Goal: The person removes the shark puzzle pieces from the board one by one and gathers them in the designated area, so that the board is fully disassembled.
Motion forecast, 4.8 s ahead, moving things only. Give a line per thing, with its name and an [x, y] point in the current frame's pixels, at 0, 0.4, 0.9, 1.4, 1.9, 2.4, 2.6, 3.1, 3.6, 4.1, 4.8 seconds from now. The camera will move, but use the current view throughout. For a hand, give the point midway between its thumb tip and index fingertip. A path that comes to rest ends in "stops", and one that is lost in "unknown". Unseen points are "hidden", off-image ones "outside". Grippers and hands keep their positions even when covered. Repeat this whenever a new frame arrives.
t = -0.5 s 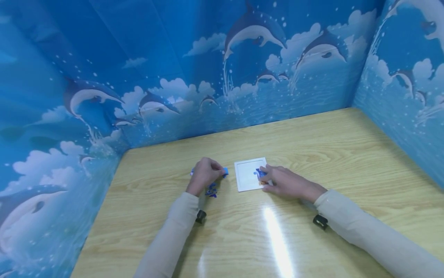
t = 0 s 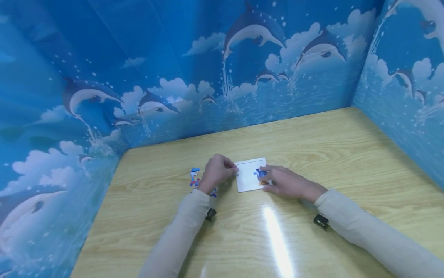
blue and white puzzle piece: [261, 173] [261, 173] [261, 173] [262, 173] [261, 173] [258, 169] [252, 169] [237, 172] [225, 174] [221, 178] [225, 181]
left hand: [236, 170] [252, 174] [255, 175] [256, 175] [255, 174] [251, 172] [246, 173] [230, 175] [219, 177] [214, 181] [218, 183]

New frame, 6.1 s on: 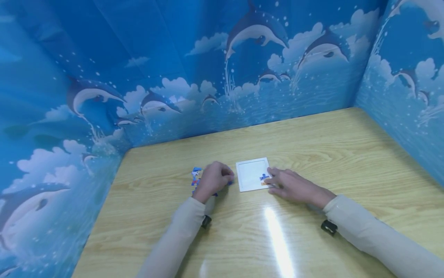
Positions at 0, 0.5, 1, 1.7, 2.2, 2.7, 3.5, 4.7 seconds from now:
orange and blue puzzle piece: [264, 180] [264, 180] [264, 180] [264, 180] [264, 180] [263, 180] [248, 179] [228, 191]
left hand: [233, 177] [250, 177] [259, 179] [261, 179] [261, 179] [260, 179] [244, 179] [222, 191]

